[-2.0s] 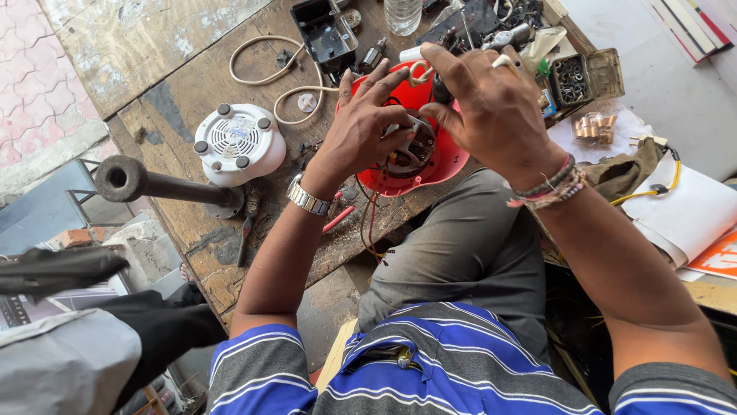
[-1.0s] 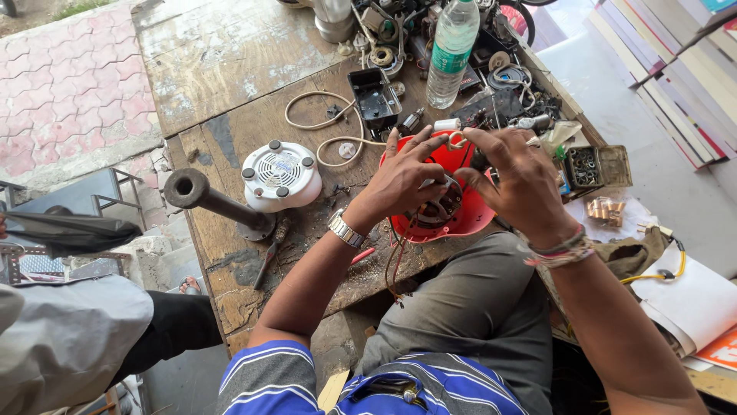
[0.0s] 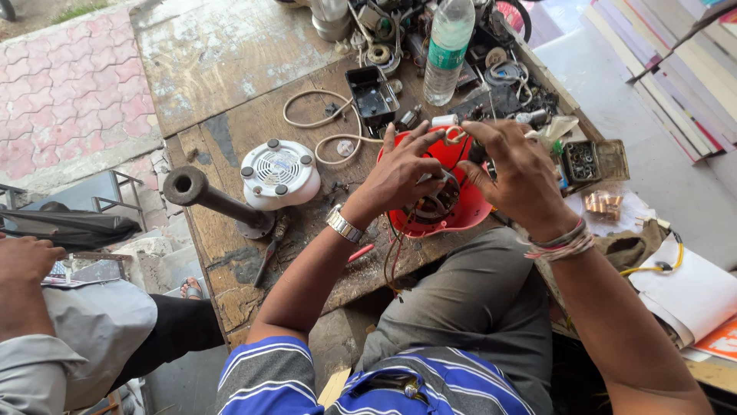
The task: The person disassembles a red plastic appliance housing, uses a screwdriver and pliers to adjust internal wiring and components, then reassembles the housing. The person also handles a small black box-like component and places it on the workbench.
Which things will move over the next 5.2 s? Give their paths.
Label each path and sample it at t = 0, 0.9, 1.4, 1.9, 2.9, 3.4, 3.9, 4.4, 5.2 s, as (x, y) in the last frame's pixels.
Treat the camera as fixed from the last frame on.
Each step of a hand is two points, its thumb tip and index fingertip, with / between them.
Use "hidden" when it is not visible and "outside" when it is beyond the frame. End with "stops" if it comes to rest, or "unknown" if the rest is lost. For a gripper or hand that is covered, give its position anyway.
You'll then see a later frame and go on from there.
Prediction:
black-handled screwdriver: (474, 157) (474, 162) (477, 160) (479, 156) (478, 154) (476, 163) (479, 164) (482, 170) (484, 175)
right hand: (461, 166)/(470, 122) (463, 178)/(470, 128) (461, 175)/(466, 140) (463, 168)/(475, 118) (464, 167)/(471, 118) (468, 177)/(472, 129) (463, 171)/(466, 128) (470, 183)/(475, 143) (493, 176)/(483, 168)

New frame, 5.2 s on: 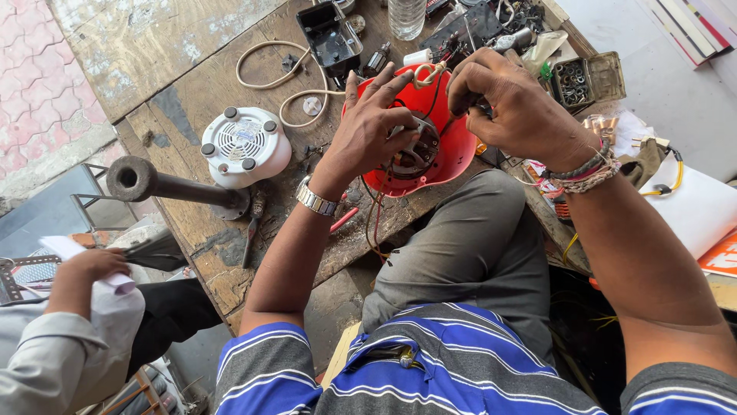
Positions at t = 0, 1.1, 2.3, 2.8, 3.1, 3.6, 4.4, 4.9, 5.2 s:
black-handled screwdriver: (461, 112) (460, 111) (453, 107) (450, 100) (451, 100) (452, 98) (444, 105) (449, 113) (463, 109)
right hand: (471, 111)/(459, 104) (468, 111)/(455, 103) (487, 40)/(474, 41) (438, 45)/(426, 47) (443, 63)/(441, 76) (450, 50)/(437, 55) (425, 64)/(431, 87) (450, 88)/(433, 95) (485, 63)/(469, 67)

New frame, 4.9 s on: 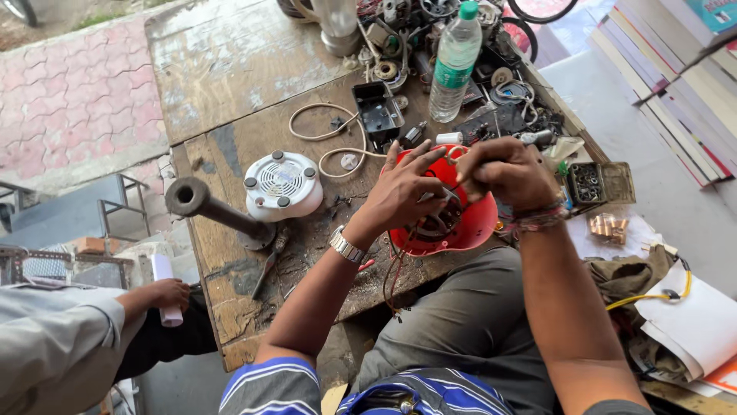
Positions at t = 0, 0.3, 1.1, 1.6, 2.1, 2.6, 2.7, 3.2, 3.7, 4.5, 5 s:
black-handled screwdriver: (474, 196) (488, 195) (484, 198) (487, 196) (484, 194) (486, 194) (482, 194) (488, 178) (477, 193) (480, 183) (484, 171)
right hand: (479, 176)/(462, 178) (512, 161)/(497, 161) (498, 160)/(482, 163) (504, 154)/(492, 154) (512, 151)/(490, 161) (499, 160)/(482, 179) (493, 158)/(477, 171) (512, 132)/(502, 129) (497, 174)/(485, 178) (481, 156)/(489, 143) (468, 180)/(484, 138)

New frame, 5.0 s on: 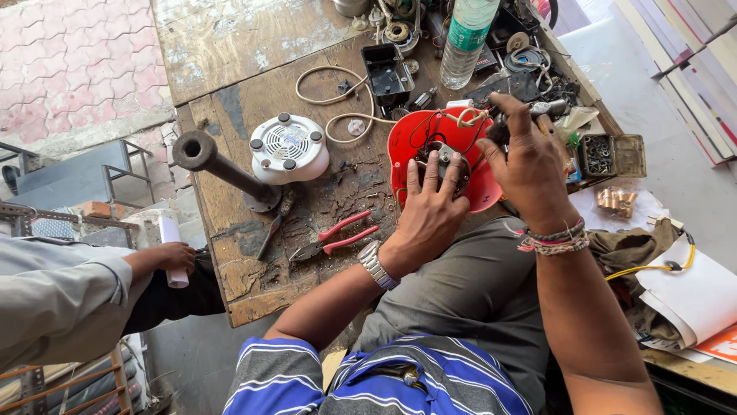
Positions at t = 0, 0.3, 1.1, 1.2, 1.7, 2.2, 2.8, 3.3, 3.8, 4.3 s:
red plastic appliance housing with motor: (447, 161) (447, 161) (412, 136) (415, 138) (443, 142) (430, 151) (415, 166) (411, 166) (426, 152) (429, 134)
black-handled screwdriver: (496, 133) (498, 132) (443, 234) (439, 237) (516, 160) (449, 139) (439, 226) (425, 228) (456, 195) (463, 238)
left hand: (458, 208)/(451, 205) (465, 213)/(447, 208) (434, 169)/(429, 140) (442, 176)/(433, 154) (378, 136)/(393, 126) (370, 168)/(400, 160) (359, 179)/(390, 170) (355, 185)/(385, 181) (362, 151)/(370, 137) (469, 160)/(461, 144)
right hand: (479, 143)/(499, 97) (483, 146)/(496, 102) (440, 190)/(440, 191) (439, 193)/(441, 193) (492, 164)/(511, 144) (437, 151)/(457, 108) (404, 189)/(410, 157) (384, 195)/(389, 176) (443, 200)/(450, 162) (462, 213)/(465, 187)

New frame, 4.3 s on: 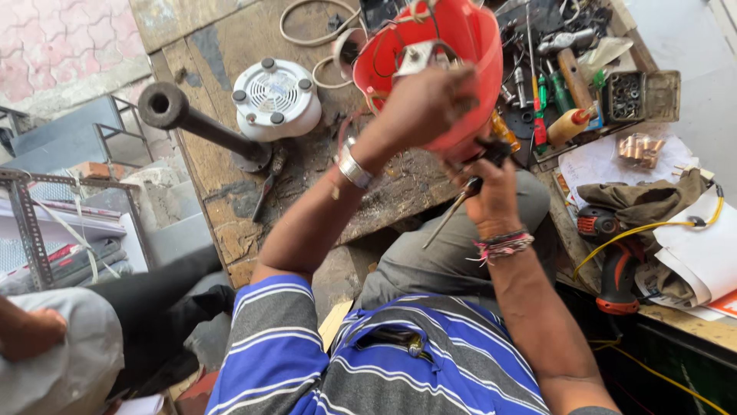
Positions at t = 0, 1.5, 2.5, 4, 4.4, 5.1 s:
red plastic appliance housing with motor: (431, 74) (457, 110) (456, 109) stops
black-handled screwdriver: (468, 191) (531, 87) (534, 85) (495, 87) (516, 75) (511, 77)
left hand: (477, 103)/(468, 84) (387, 98)/(399, 90) (382, 101)/(401, 102) (392, 88)/(407, 79) stops
right hand: (467, 165)/(472, 135) (513, 90)/(549, 56) (502, 86)/(557, 37) (507, 47)/(498, 68) (501, 63)/(537, 39) (504, 76)/(502, 69)

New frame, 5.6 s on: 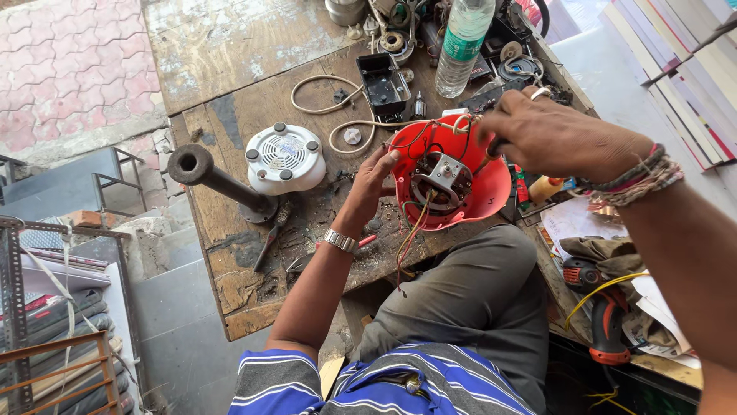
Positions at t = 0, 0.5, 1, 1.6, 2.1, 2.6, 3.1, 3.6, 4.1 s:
black-handled screwdriver: (493, 150) (488, 155) (489, 152) (493, 153) (493, 153) (486, 158) (496, 157) (497, 160) (530, 167)
left hand: (392, 154)/(402, 141) (392, 156)/(402, 141) (389, 157)/(401, 146) (388, 157)/(399, 146) (389, 158)/(401, 144) (390, 156)/(401, 143) (360, 171)/(359, 168) (384, 173)/(384, 172) (362, 196)/(358, 195)
right hand: (495, 154)/(479, 140) (465, 151)/(469, 104) (487, 133)/(517, 124) (483, 169)/(456, 128) (480, 147)/(507, 111) (486, 139)/(502, 134) (493, 164)/(478, 128) (503, 160)/(520, 134) (549, 180)/(549, 158)

